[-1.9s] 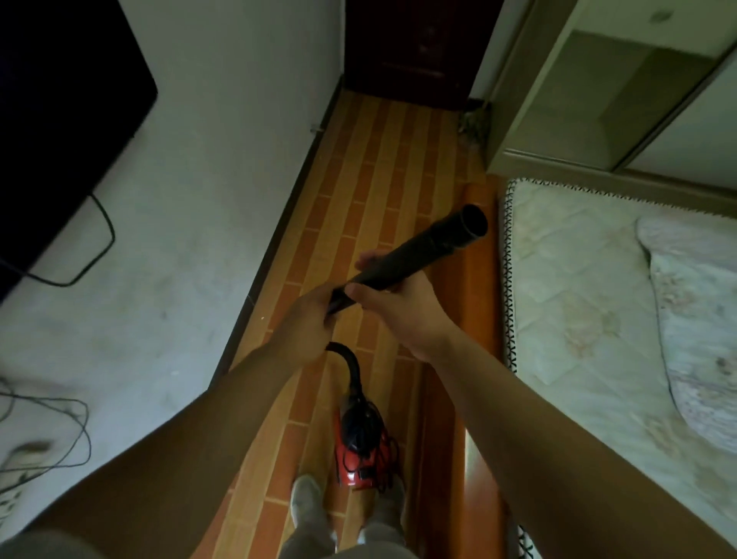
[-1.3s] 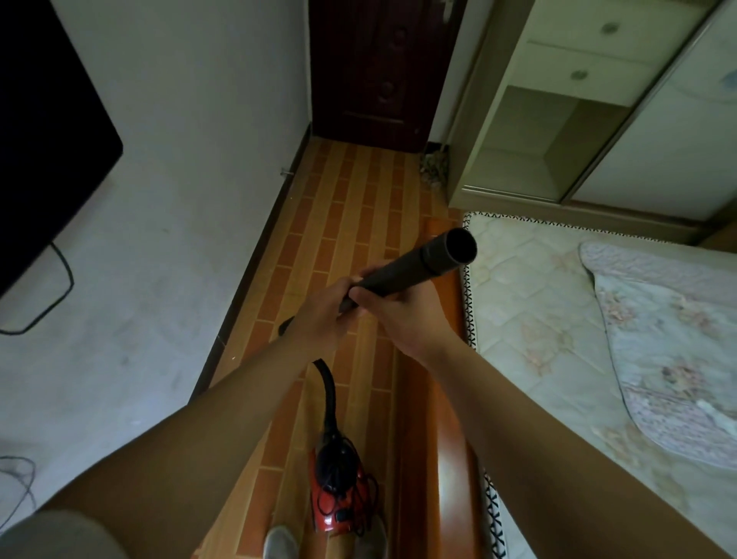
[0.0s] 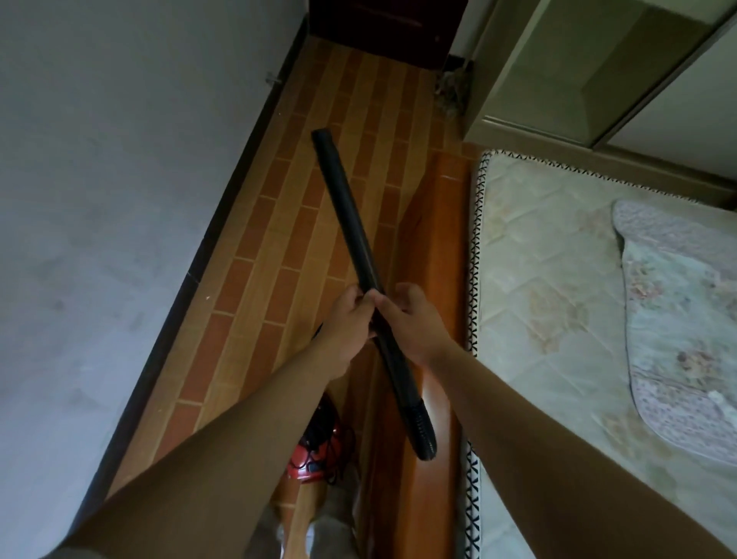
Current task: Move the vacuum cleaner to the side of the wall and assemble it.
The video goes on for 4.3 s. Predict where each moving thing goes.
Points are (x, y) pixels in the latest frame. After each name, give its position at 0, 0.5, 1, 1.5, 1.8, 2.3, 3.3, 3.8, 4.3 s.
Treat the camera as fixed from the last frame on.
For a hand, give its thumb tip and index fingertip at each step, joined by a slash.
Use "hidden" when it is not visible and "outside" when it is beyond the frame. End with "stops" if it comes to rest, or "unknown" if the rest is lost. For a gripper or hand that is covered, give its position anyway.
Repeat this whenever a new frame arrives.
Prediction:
black vacuum wand with hose: (363, 263) (340, 299) (320, 319) (303, 356) (303, 355) (274, 352) (218, 353) (238, 384) (214, 397)
left hand: (374, 289)/(384, 291) (350, 331)/(353, 328) (321, 376)/(322, 366) (330, 432)/(311, 389) (324, 433)/(307, 391) (291, 424)/(280, 382) (260, 407)/(244, 386) (251, 390)/(244, 366) (227, 407)/(219, 391)
right hand: (378, 293)/(391, 287) (347, 355)/(348, 339) (329, 362)/(332, 357) (315, 397)/(321, 392) (311, 396)/(318, 393) (287, 391)/(294, 385) (249, 380)/(258, 373) (264, 382)/(265, 375) (234, 387)/(219, 374)

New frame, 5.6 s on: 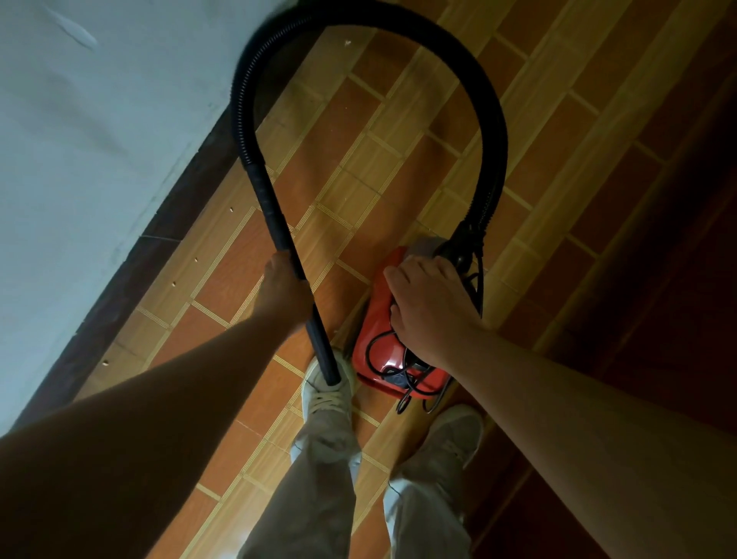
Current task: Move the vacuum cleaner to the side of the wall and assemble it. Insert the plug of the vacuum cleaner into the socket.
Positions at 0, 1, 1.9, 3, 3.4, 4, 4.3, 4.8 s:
black vacuum wand with hose: (295, 267) (260, 352) stops
black power plug with cord: (432, 400) (465, 325) (668, 242) hidden hidden hidden hidden hidden
left hand: (301, 281)/(289, 253) (428, 337)/(430, 324) (472, 378)/(464, 354) unknown
right hand: (391, 305)/(393, 271) (460, 337)/(466, 324) (690, 345)/(658, 356) unknown

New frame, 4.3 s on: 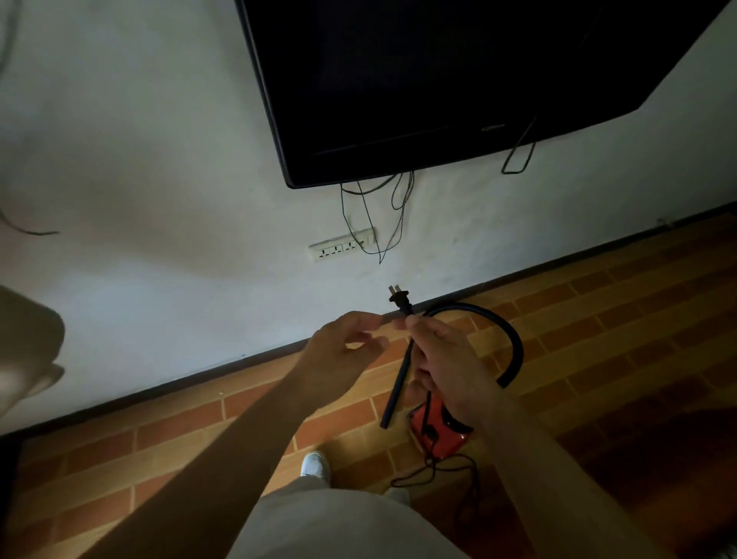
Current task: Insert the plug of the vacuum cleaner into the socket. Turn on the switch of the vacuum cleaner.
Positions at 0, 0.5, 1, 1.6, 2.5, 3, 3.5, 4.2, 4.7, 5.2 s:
black power plug with cord: (401, 300) (329, 279) (330, 255) stops
left hand: (384, 337)/(384, 325) (289, 311)/(294, 301) (276, 294)/(280, 292) (297, 289)/(299, 288) (296, 302)/(300, 300) (296, 302)/(299, 301) (301, 301)/(304, 299) (288, 351)/(293, 350) (368, 380)/(379, 380) (435, 393)/(445, 396)
right hand: (413, 319)/(392, 326) (335, 292)/(326, 300) (331, 261)/(325, 267) (327, 267)/(321, 270) (327, 265)/(322, 270) (328, 262)/(321, 265) (325, 255)/(320, 260) (343, 379)/(351, 381) (449, 451)/(452, 447) (497, 495)/(509, 493)

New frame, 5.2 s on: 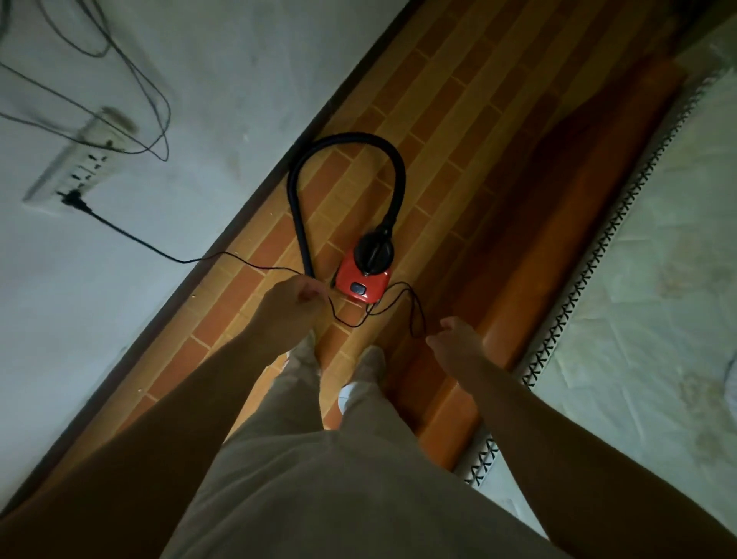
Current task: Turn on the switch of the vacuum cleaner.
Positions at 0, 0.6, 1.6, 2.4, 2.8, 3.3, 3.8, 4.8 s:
black vacuum wand with hose: (305, 254) (305, 254) (305, 254) (305, 254) (303, 258) (304, 256) (300, 257) (302, 238)
left hand: (319, 298)/(332, 293) (353, 263)/(358, 261) (380, 263)/(375, 236) (337, 312)/(326, 288) (330, 287)/(325, 283) (327, 285)/(331, 277) (318, 293)/(311, 298) (315, 259)/(305, 262)
right hand: (429, 338)/(438, 324) (405, 283)/(413, 279) (381, 244)/(387, 245) (374, 319)/(376, 304) (374, 291)/(377, 292) (351, 285)/(355, 290) (339, 292)/(342, 290) (333, 288)/(336, 277)

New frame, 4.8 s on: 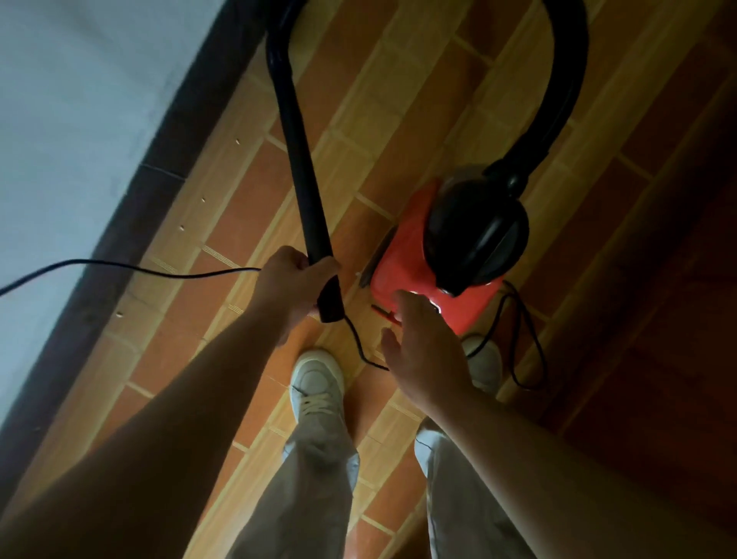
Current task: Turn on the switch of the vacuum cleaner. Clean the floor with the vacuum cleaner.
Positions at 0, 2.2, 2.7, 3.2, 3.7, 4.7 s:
black vacuum wand with hose: (309, 202) hidden hidden hidden hidden (538, 165)

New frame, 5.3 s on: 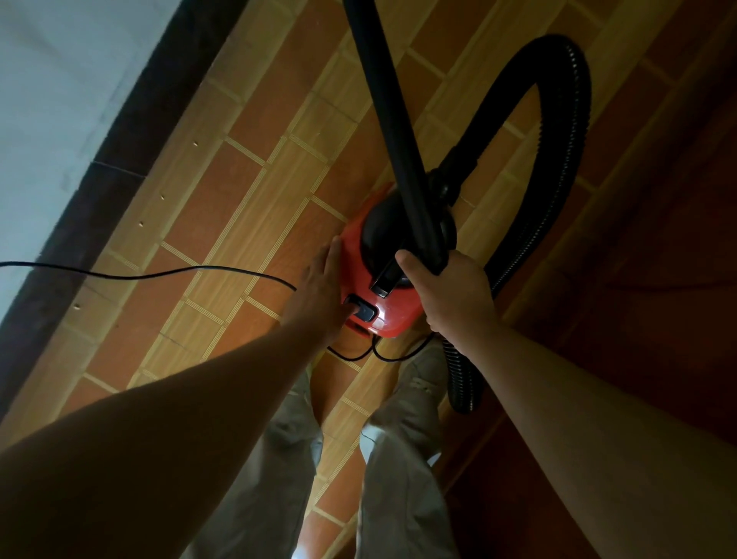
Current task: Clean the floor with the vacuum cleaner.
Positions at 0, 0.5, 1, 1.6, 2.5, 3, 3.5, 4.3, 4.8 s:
black vacuum wand with hose: (405, 156) (401, 163) (399, 172) (399, 175) (309, 206) (203, 252) (224, 237) (215, 204) (227, 194)
left hand: (359, 306)/(335, 235) (360, 310)/(335, 236) (362, 309)/(337, 235) (363, 308)/(340, 236) (297, 345)/(243, 262) (205, 297)/(215, 283) (240, 251)/(246, 251) (240, 223)/(219, 205) (231, 228)/(220, 221)
right hand: (400, 250)/(416, 274) (397, 253)/(417, 279) (394, 253)/(413, 277) (393, 252)/(412, 277) (342, 279)/(381, 329) (237, 297)/(289, 338) (246, 279)/(291, 316) (238, 251)/(259, 273) (229, 259)/(239, 213)

